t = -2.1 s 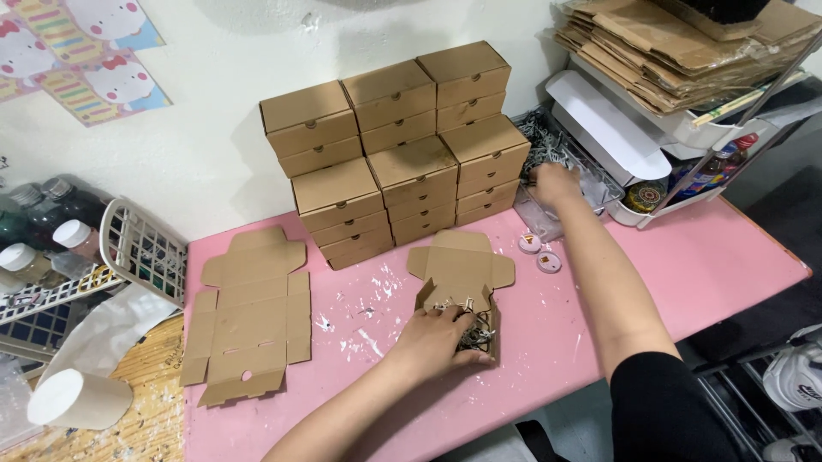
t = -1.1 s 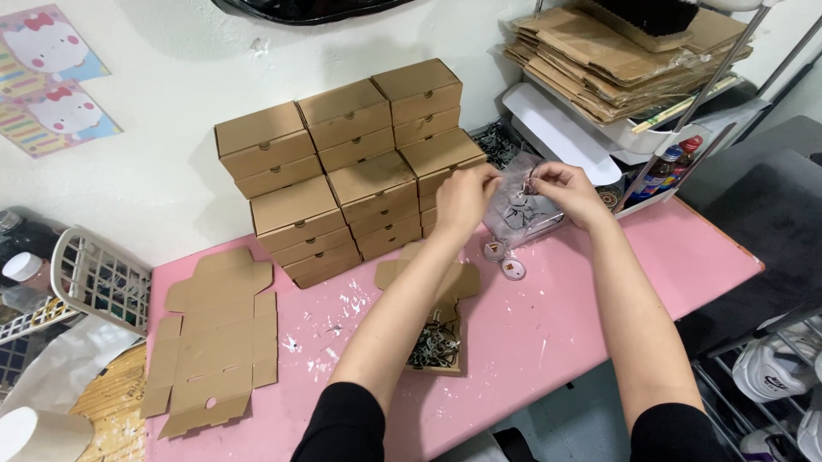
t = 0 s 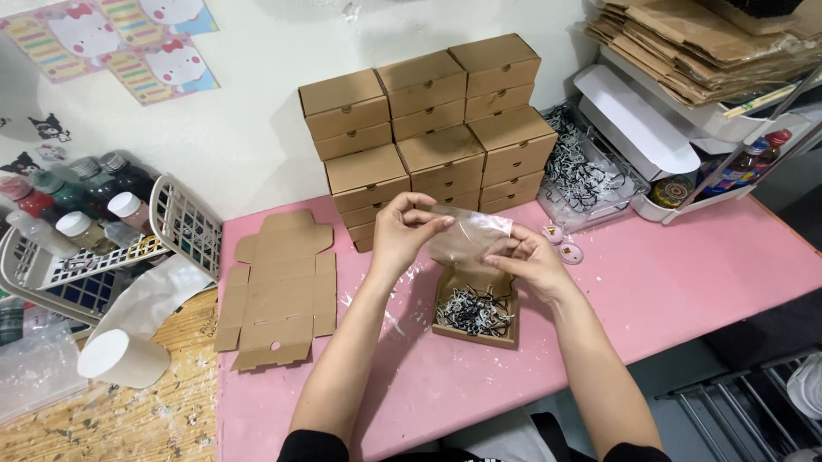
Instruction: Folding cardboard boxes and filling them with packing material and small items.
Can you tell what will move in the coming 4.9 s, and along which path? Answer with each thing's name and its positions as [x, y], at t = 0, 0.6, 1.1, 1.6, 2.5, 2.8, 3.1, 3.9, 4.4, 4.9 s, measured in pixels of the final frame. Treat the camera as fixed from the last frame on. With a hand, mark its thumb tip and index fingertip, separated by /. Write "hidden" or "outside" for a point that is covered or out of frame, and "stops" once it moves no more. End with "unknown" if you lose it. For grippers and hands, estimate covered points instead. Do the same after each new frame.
small clear plastic bag: [470, 239] [482, 246] [478, 250] [474, 254] [466, 261] [447, 248] [459, 251] [486, 289] [484, 283] [488, 252]
round pink pin badge: [570, 253] [570, 253] [570, 253] [570, 253] [570, 253] [573, 254] [560, 248] [498, 245] [484, 285] [503, 268]
left hand: [444, 218]/[434, 202] [470, 251]/[464, 222] [468, 257]/[457, 239] [466, 259]/[460, 241] [448, 251]/[445, 249] [430, 241]/[425, 234] [443, 244]/[441, 239] [485, 283]/[485, 274] [482, 270]/[487, 261] [461, 239]/[456, 238]
right hand: [493, 259]/[489, 232] [493, 260]/[509, 212] [495, 256]/[499, 234] [495, 260]/[499, 251] [487, 286]/[485, 273] [557, 246]/[581, 239] [546, 256]/[562, 237] [504, 260]/[509, 231] [505, 260]/[500, 238] [506, 251]/[504, 235]

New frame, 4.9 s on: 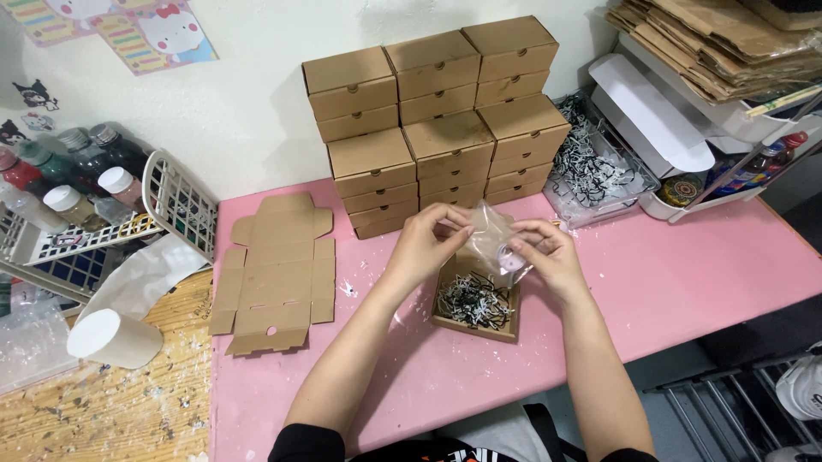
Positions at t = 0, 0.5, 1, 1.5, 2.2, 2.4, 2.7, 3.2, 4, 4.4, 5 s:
brown cardboard mailer box: [477, 290] [477, 290] [482, 284] [487, 286] [494, 286] [477, 268] [474, 275] [472, 277] [468, 275] [467, 276] [486, 252]
small clear plastic bag: [496, 244] [482, 265] [472, 300] [486, 307] [488, 300] [475, 283] [471, 275] [467, 282] hidden hidden hidden
round pink pin badge: [510, 261] [504, 279] [491, 310] [502, 312] [506, 307] [493, 286] [484, 279] [480, 281] hidden hidden hidden
clump of black and white shredded paper: [475, 300] [475, 300] [475, 300] [475, 300] [473, 304] [462, 286] [455, 279] [450, 284] hidden hidden hidden
left hand: [469, 230]/[464, 229] [453, 248]/[445, 226] [457, 344]/[447, 255] [471, 341]/[451, 269] [478, 339]/[442, 267] [469, 316]/[421, 255] [460, 306]/[427, 251] [458, 304]/[430, 250] [447, 290]/[437, 259] [448, 289]/[443, 271] [465, 289]/[466, 251]
right hand: [514, 243]/[513, 227] [504, 266]/[501, 256] [485, 298]/[484, 282] [535, 280]/[529, 282] [526, 278]/[552, 257] [513, 276]/[525, 248] [504, 289]/[508, 256] [497, 290]/[506, 256] [496, 296]/[494, 264] [485, 300]/[489, 275] [527, 253]/[534, 239]

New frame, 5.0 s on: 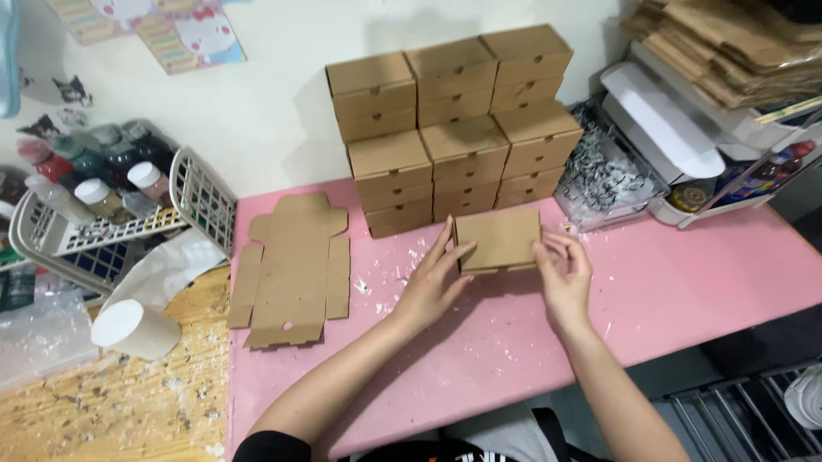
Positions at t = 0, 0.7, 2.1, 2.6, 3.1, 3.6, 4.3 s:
brown cardboard mailer box: [497, 241] [499, 106] [506, 98] stops
brown foldable cardboard box: [293, 269] [293, 269] [279, 261] [282, 263] [288, 272] [453, 218] [485, 249]
left hand: [474, 281]/[475, 244] [486, 134]/[478, 105] [333, 275]/[331, 276] [332, 292]/[316, 282] [358, 307]/[344, 291] [410, 272]/[381, 226] [469, 298]/[445, 230]
right hand: [536, 248]/[542, 234] [538, 102]/[539, 93] [373, 300]/[356, 275] [347, 266]/[348, 254] [341, 261]/[346, 247] [500, 226]/[511, 198] [522, 244]/[520, 216]

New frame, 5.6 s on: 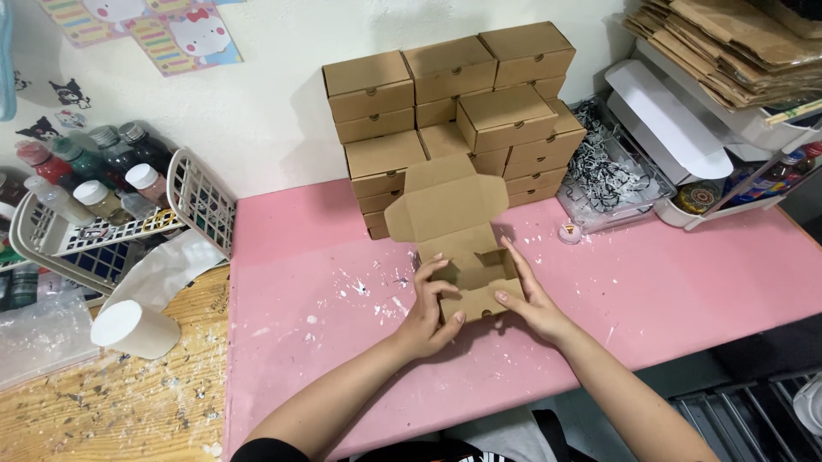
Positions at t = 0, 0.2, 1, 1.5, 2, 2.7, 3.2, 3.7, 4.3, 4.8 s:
brown foldable cardboard box: [462, 250] [469, 244] [473, 246] [480, 285] [473, 267] [472, 269] [486, 287] stops
left hand: [463, 312]/[451, 287] [453, 294]/[419, 252] [447, 303]/[427, 257] [444, 274]/[431, 260] [441, 263]/[443, 266] [442, 263]/[439, 246] [417, 249]/[375, 225] [383, 207]/[344, 182] [366, 204]/[344, 181] [373, 203]/[342, 176]
right hand: [502, 293]/[505, 241] [492, 291]/[514, 234] [489, 288]/[508, 247] [505, 269]/[530, 246] [528, 223]/[551, 201] [511, 128]/[527, 99] [517, 156]/[588, 122] [514, 160]/[582, 123] [546, 144]/[573, 127] [567, 152]/[590, 135]

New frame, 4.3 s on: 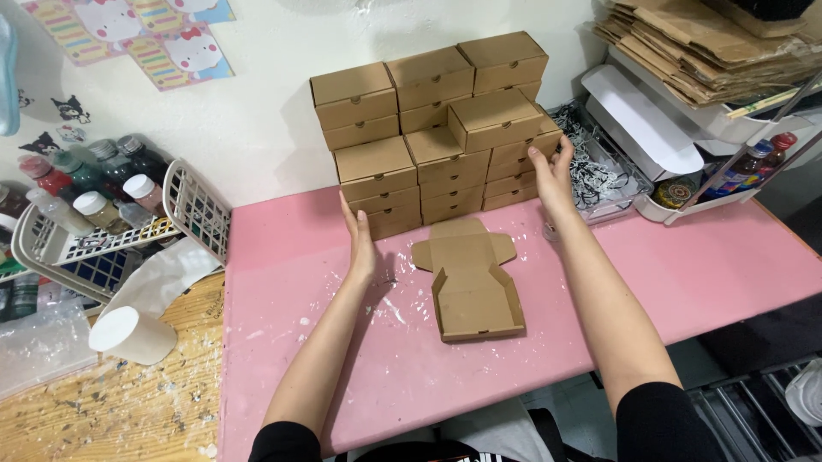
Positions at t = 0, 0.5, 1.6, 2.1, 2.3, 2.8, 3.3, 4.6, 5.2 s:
clump of black and white shredded paper: hidden hidden [594, 165] [560, 162] [520, 162] [486, 224] [484, 303] [484, 322] [487, 318]
left hand: [361, 212]/[340, 191] [368, 210]/[338, 185] [589, 194]/[587, 138] [551, 166]/[550, 163] [512, 165]/[519, 155] [490, 227]/[500, 217] [465, 293]/[466, 293] [472, 341]/[476, 332] [476, 337]/[481, 322]
right hand: [534, 149]/[560, 133] [555, 157]/[577, 140] [594, 174]/[596, 152] [594, 187]/[590, 173] [616, 174]/[619, 167] [545, 202]/[539, 165] [507, 301]/[496, 290] [562, 225]/[555, 211] [574, 176]/[578, 154]

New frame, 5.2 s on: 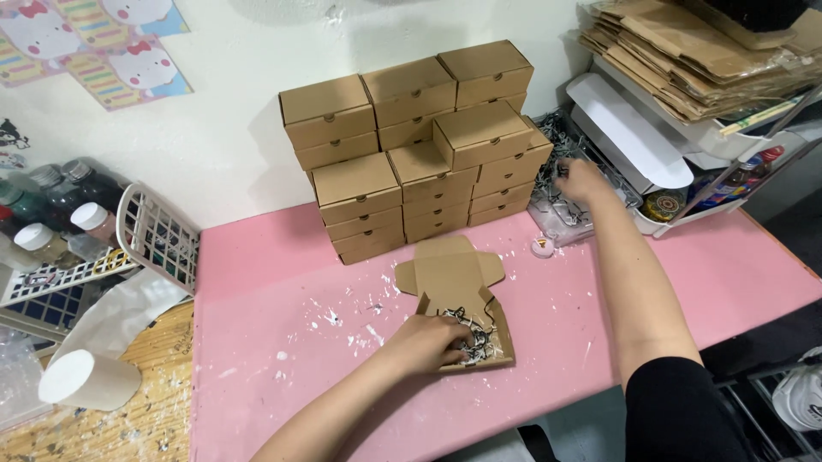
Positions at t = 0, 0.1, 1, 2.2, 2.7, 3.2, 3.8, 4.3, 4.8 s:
small clear plastic bag: hidden hidden hidden [575, 191] [568, 195] [503, 222] [461, 286] [459, 291] [454, 284]
left hand: [461, 359]/[465, 343] [461, 358]/[465, 342] [465, 355]/[468, 333] [563, 187]/[560, 152] [550, 188]/[542, 181] [479, 213]/[473, 210] [455, 270]/[448, 246] [458, 274]/[452, 250] [457, 272]/[445, 249]
right hand: [554, 184]/[558, 161] [546, 191]/[555, 152] [584, 159]/[592, 139] [596, 171]/[589, 160] [594, 176]/[591, 169] [522, 203]/[511, 189] [476, 274]/[474, 247] [477, 274]/[473, 255] [476, 270]/[468, 249]

